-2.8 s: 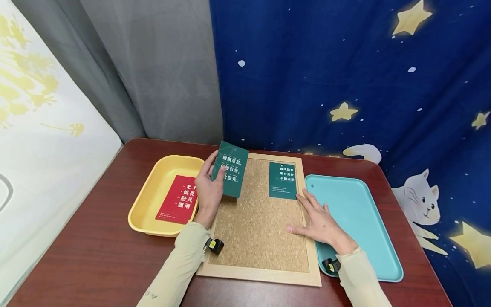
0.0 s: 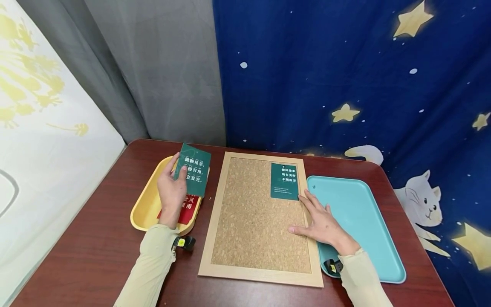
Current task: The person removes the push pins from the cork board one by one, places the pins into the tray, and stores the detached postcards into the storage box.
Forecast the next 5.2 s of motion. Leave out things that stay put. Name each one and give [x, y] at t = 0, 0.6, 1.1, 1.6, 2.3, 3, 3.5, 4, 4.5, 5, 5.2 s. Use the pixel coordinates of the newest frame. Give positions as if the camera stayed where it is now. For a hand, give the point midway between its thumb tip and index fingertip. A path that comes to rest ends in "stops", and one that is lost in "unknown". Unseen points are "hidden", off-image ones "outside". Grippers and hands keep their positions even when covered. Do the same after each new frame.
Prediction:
dark green postcard with large white text: [193, 171] [186, 173] [183, 175] [182, 186] [183, 189] stops
left hand: [177, 159] [168, 162] [166, 164] [167, 172] [166, 180] [165, 184] [165, 184] [169, 174] [180, 168] [199, 169] [207, 169]

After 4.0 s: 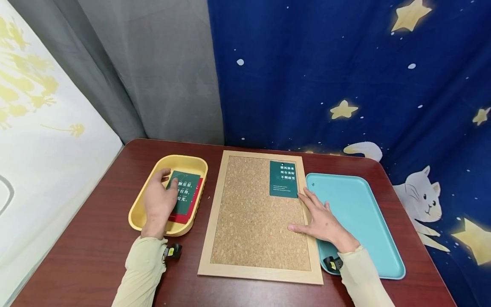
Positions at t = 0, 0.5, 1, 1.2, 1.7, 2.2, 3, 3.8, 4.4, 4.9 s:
left hand: [167, 174] [178, 168] [197, 168] [205, 168] [223, 173] [235, 178] [244, 181] [251, 185] [255, 185] [257, 185]

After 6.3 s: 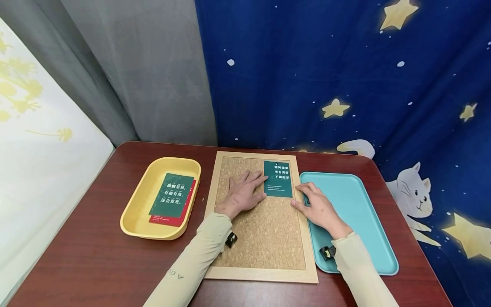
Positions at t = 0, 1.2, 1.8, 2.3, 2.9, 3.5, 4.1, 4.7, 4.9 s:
right hand: [290, 194] [290, 194] [289, 182] [290, 175] [288, 170] [287, 167] [283, 166] [279, 166] [278, 166]

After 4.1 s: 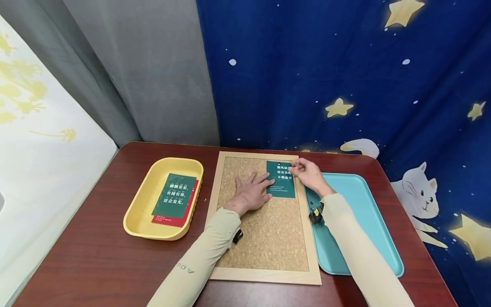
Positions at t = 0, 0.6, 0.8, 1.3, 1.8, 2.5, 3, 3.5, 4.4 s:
right hand: [286, 166] [282, 166] [281, 166] [281, 169] [280, 169] [276, 166] stops

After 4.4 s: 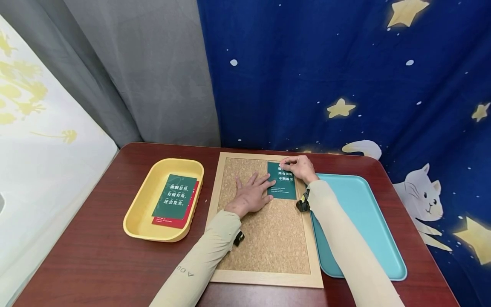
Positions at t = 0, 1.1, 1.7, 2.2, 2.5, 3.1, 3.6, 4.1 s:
small silver push pin: [281, 165] [281, 165] [282, 165] [285, 165] [287, 165] [294, 167] [298, 172] [303, 176]
right hand: [277, 164] [276, 165] [278, 165] [280, 164] [283, 164] [290, 168] [296, 172] [300, 175]

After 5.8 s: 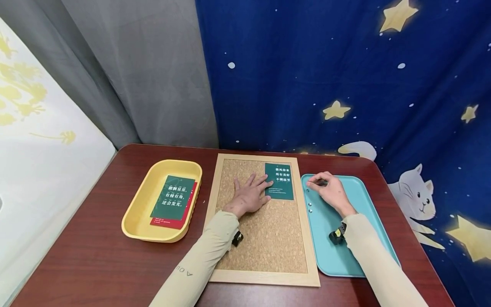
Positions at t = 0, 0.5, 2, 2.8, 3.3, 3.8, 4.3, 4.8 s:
right hand: [304, 183] [296, 185] [290, 193] unknown

